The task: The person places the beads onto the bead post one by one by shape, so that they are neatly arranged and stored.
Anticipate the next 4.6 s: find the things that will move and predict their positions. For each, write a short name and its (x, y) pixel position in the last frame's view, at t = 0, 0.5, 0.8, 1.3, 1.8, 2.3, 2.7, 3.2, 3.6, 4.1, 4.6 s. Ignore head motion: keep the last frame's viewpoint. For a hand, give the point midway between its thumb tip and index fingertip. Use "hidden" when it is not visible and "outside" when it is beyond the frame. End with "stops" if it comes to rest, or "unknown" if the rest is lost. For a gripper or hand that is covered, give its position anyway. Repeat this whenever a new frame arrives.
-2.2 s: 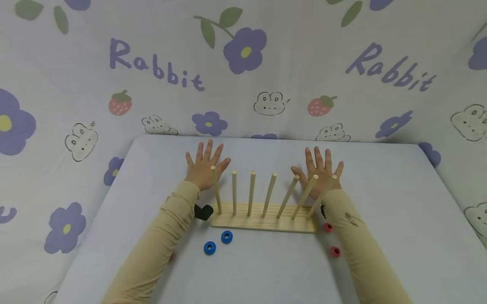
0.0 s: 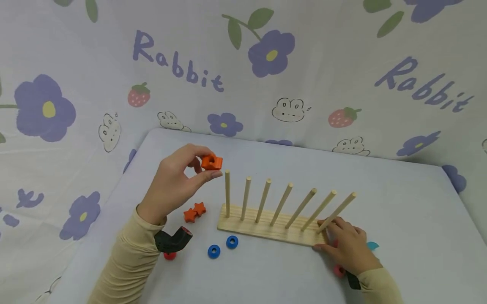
orange star bead: (212, 162) (229, 169) (228, 180) (228, 200) (228, 210) (228, 213) stops
orange star bead: (190, 216) (190, 216) (190, 216) (190, 216) (190, 216) (190, 216) (190, 216) (190, 216) (190, 216) (188, 216) (193, 187)
left hand: (222, 166) (239, 173) (235, 182) (235, 199) (235, 209) (235, 211) (233, 210) (213, 200) (205, 207) (199, 211) (206, 184)

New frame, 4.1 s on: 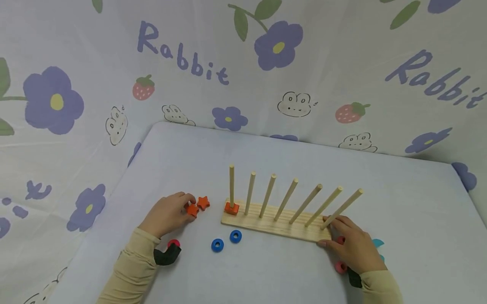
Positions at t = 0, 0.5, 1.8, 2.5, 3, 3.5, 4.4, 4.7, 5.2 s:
orange star bead: (193, 210) (197, 182) (232, 164) (231, 183) (231, 204) stops
left hand: (203, 205) (210, 179) (243, 164) (241, 179) (240, 200) (239, 203) (193, 222) (199, 208) (215, 199)

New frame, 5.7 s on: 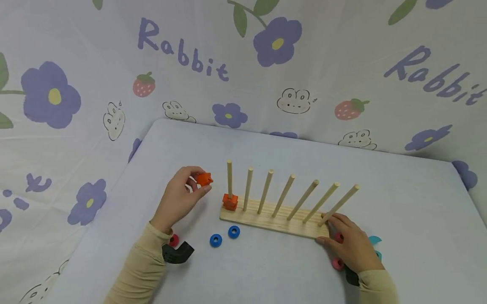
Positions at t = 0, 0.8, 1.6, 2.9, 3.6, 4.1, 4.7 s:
orange star bead: (204, 179) (227, 156) (229, 174) (229, 195) stops
red round bead: (174, 241) (174, 241) (174, 241) (174, 241) (173, 235) (206, 181) (248, 170)
left hand: (216, 178) (233, 153) (237, 175) (203, 203) (188, 229) (216, 183) (256, 172)

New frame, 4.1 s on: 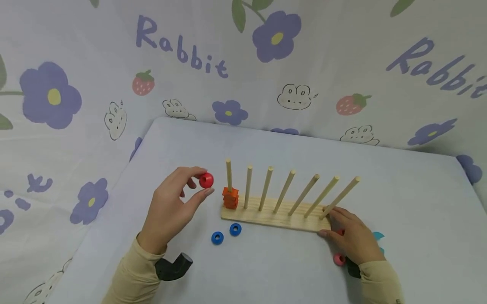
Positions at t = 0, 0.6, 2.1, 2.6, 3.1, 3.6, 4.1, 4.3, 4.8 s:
red round bead: (206, 180) (248, 168) hidden (245, 206) stops
blue ring bead: (217, 238) (217, 238) (217, 238) (217, 238) (217, 238) (217, 238) (218, 233) (224, 218) (235, 182)
left hand: (217, 181) (256, 170) (257, 203) (256, 210) (254, 218) (225, 232) (230, 226) (234, 214) (243, 182)

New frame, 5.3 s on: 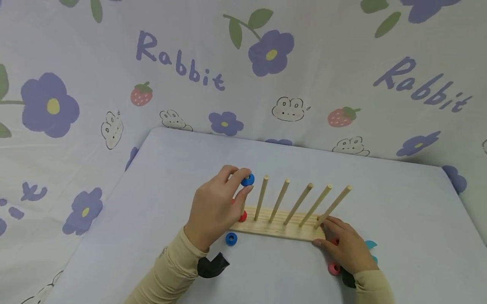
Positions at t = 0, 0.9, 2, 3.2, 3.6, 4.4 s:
blue ring bead: (247, 179) (241, 207) (242, 213) stops
blue ring bead: (231, 239) (231, 239) (230, 232) (237, 189) (248, 174) (241, 198)
left hand: (255, 177) (248, 207) (242, 238) (248, 187) (255, 173) (253, 200)

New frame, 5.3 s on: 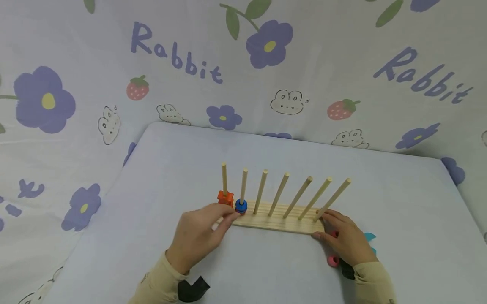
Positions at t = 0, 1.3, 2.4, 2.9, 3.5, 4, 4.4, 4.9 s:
teal half-moon bead: (370, 236) (370, 236) (375, 196) (292, 174) (262, 171) (259, 179) (253, 194) (251, 208)
left hand: (242, 208) (229, 201) stops
right hand: (315, 217) (360, 227) (366, 194) (291, 172) (264, 170) (258, 175) (255, 189) (256, 201)

